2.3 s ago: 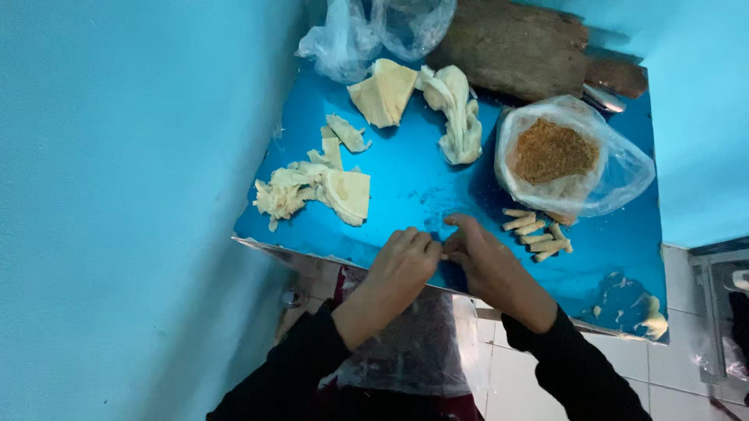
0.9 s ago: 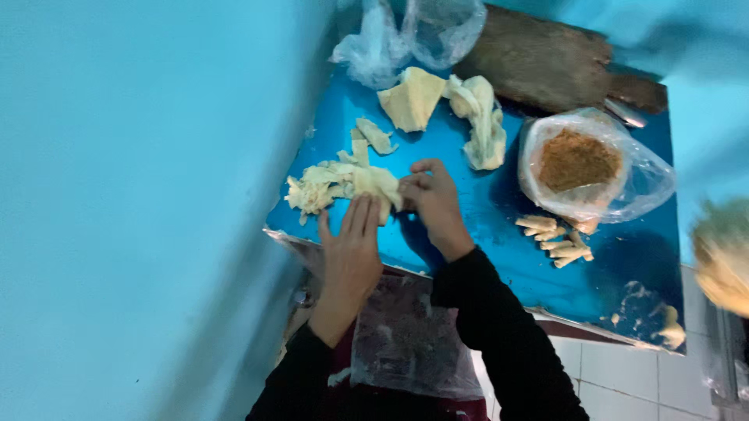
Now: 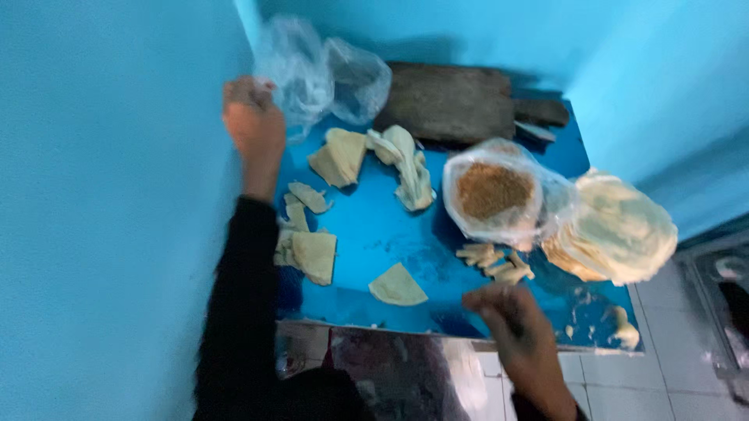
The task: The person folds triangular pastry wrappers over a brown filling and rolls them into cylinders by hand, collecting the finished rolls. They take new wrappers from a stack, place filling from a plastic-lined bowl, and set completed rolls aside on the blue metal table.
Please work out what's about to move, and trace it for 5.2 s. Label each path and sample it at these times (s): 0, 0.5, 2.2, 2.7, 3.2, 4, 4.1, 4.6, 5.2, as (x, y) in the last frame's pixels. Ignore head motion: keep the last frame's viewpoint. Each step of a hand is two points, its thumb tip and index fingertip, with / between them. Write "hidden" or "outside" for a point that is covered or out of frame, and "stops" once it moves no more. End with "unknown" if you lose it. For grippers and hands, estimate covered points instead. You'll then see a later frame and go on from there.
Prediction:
clear plastic bag: (290, 76) (312, 226) (396, 245) (337, 217) (364, 210) (362, 230) (361, 230) (363, 218) (359, 237)
stack of round white wrappers: (618, 220) (618, 220) (637, 230) (396, 271) (378, 270) (370, 267) (369, 267) (364, 255) (365, 275)
left hand: (269, 68)/(264, 61) (368, 279)/(366, 266) (379, 257)/(383, 235) (340, 256)/(346, 231) (334, 251)/(341, 240) (325, 291)/(321, 279) (325, 292)/(321, 279) (319, 279)/(274, 264) (315, 300)/(332, 265)
right hand: (480, 314)/(478, 296) (391, 308)/(369, 263) (668, 240)/(734, 180) (426, 281)/(415, 227) (382, 259)/(385, 191) (413, 279)/(429, 252) (402, 273)/(419, 239) (399, 252)/(404, 222) (424, 268)/(423, 254)

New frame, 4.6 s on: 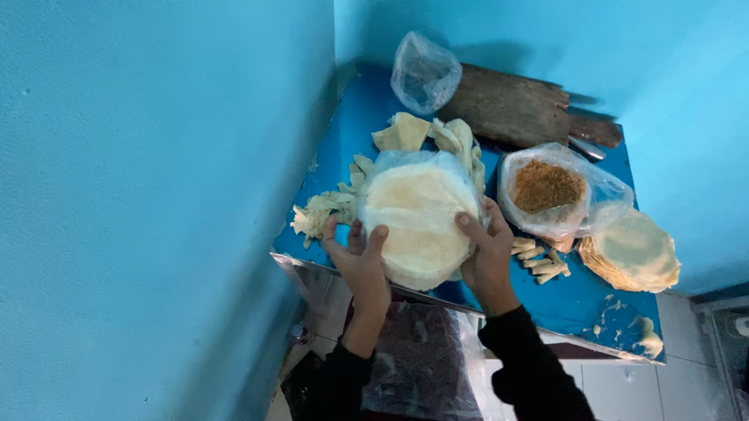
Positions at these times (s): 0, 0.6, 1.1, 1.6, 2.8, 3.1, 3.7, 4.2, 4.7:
clear plastic bag: (419, 193) (417, 205) (400, 223) (407, 221) (419, 227) (422, 226) (427, 220) (425, 226) (425, 219)
stack of round white wrappers: (418, 223) (418, 237) (398, 214) (409, 214) (415, 205) stops
stack of round yellowish wrappers: (630, 250) (630, 250) (630, 250) (630, 250) (630, 250) (631, 255) (642, 251) (630, 332) (421, 381)
left hand: (383, 231)/(341, 214) (384, 242)/(396, 220) (404, 243)/(385, 223) (428, 258)/(415, 226) (420, 280)/(420, 250) (441, 280)/(437, 259) (450, 269)/(440, 247) (449, 339)/(483, 325) (388, 380)/(400, 367)
right hand: (459, 218)/(464, 196) (485, 230)/(487, 217) (422, 281)/(436, 243) (384, 297)/(374, 284) (603, 197)/(625, 179) (648, 233)/(661, 252) (657, 236)/(658, 232) (628, 327)/(647, 295) (437, 271)/(433, 256)

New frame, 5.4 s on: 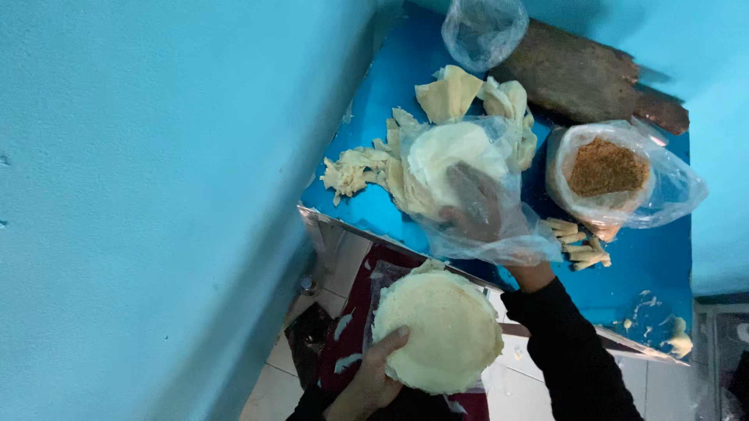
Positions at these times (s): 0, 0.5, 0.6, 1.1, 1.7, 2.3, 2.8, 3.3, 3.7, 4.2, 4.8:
clear plastic bag: (470, 189) (472, 198) (472, 198) (472, 198) (471, 183) (475, 191) (482, 209) (484, 204) (472, 199) (469, 198) (458, 149)
stack of round white wrappers: (454, 164) (479, 188) (479, 188) (479, 188) (479, 188) (479, 188) (479, 188) (479, 188) (479, 188) (452, 210) hidden
stack of round yellowish wrappers: (438, 330) (428, 331) (428, 336) (480, 369) (514, 281) (497, 259) (488, 211) (485, 153) (474, 168) (475, 167) (455, 135)
left hand: (402, 327)/(417, 320) (393, 328)/(409, 321) (396, 331)/(413, 326) (482, 310)/(469, 251) (454, 212)/(467, 197) (489, 267)/(493, 256) (503, 321)/(521, 310) (517, 325)/(519, 325) (478, 325)/(480, 309) (464, 228)/(460, 223) (489, 152)/(503, 148)
right hand: (445, 213)/(454, 178) (478, 294)/(477, 259) (477, 342)/(490, 285) (514, 363)/(484, 342) (546, 287)/(522, 262) (517, 273)/(496, 256) (502, 246)/(503, 217) (501, 171)/(491, 151) (502, 310)/(497, 268) (493, 209)/(526, 178) (499, 200)/(526, 125)

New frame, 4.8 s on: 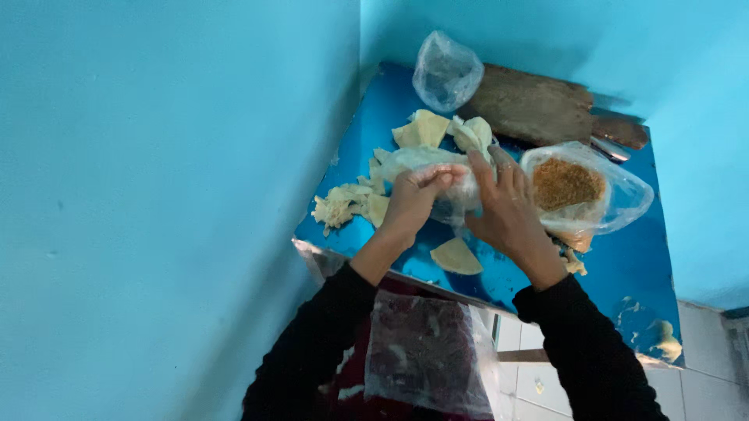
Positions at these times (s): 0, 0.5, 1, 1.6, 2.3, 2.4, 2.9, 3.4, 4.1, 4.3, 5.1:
clear plastic bag: (431, 178) (388, 34) (375, 103) stops
stack of round yellowish wrappers: (424, 165) (386, 25) (381, 94) stops
triangular pastry wrapper: (456, 257) (456, 257) (456, 257) (456, 257) (452, 269) (452, 270) (453, 273) (458, 268) (463, 266) (460, 267) (452, 264)
left hand: (451, 176)/(464, 172) (409, 42)/(429, 42) (378, 132)/(385, 129) (411, 223)/(415, 211) (443, 296)/(448, 278) (442, 298)/(448, 279) (444, 300)/(450, 280) (448, 294)/(452, 273) (448, 256)/(437, 250) (442, 259)/(433, 250) (435, 257)/(430, 252)
right hand: (468, 218)/(476, 150) (421, 43)/outside (424, 79)/(405, 85) (470, 217)/(461, 207) (688, 330)/(664, 300) (690, 361)/(660, 322) (680, 383)/(650, 340) (485, 264)/(456, 240) (542, 195)/(550, 170) (536, 193)/(553, 168) (456, 256)/(470, 237)

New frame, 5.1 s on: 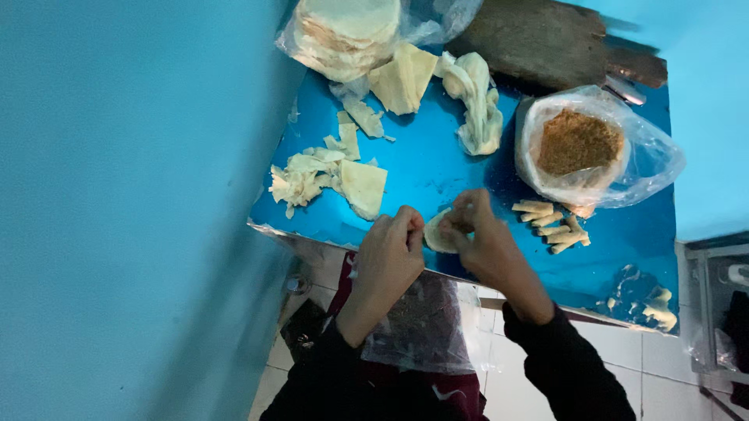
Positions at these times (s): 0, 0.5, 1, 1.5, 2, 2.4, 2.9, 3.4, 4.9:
left hand: (422, 231)/(416, 226) (423, 235)/(416, 225) (421, 233)/(415, 225) (426, 253)/(437, 241) (424, 256)/(433, 243) (422, 258)/(435, 245) (442, 273)/(453, 248) (459, 277)/(464, 248) (434, 272)/(431, 247)
right hand: (446, 228)/(461, 206) (454, 252)/(454, 226) (449, 237)/(462, 216) (453, 234)/(469, 210) (458, 249)/(456, 230) (472, 250)/(479, 232) (472, 248)/(487, 219) (474, 240)/(483, 220) (477, 243)/(469, 223)

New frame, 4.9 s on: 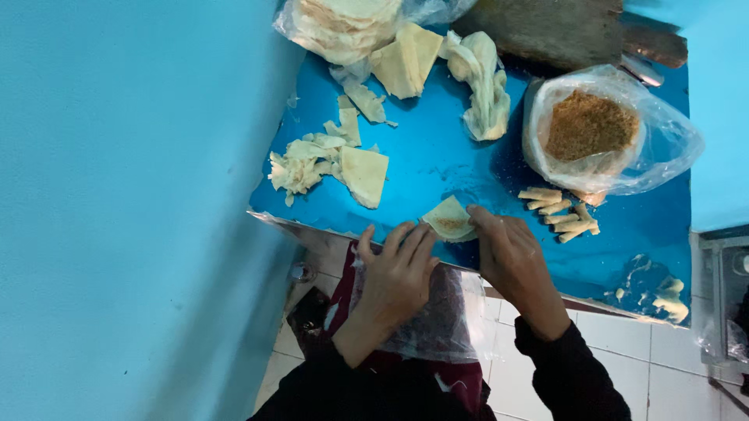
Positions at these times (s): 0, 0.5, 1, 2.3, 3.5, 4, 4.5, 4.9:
left hand: (436, 260)/(434, 235) (435, 248)/(444, 238) (437, 238)/(441, 220) (435, 232)/(443, 223) (436, 218)/(437, 220) (436, 214)/(435, 212) (431, 218)/(431, 215) (430, 215)/(432, 211)
right hand: (482, 230)/(473, 210) (471, 234)/(473, 210) (468, 240)/(475, 206) (463, 232)/(461, 189) (462, 221)/(463, 176) (464, 221)/(462, 179) (459, 214)/(456, 182) (464, 214)/(458, 185)

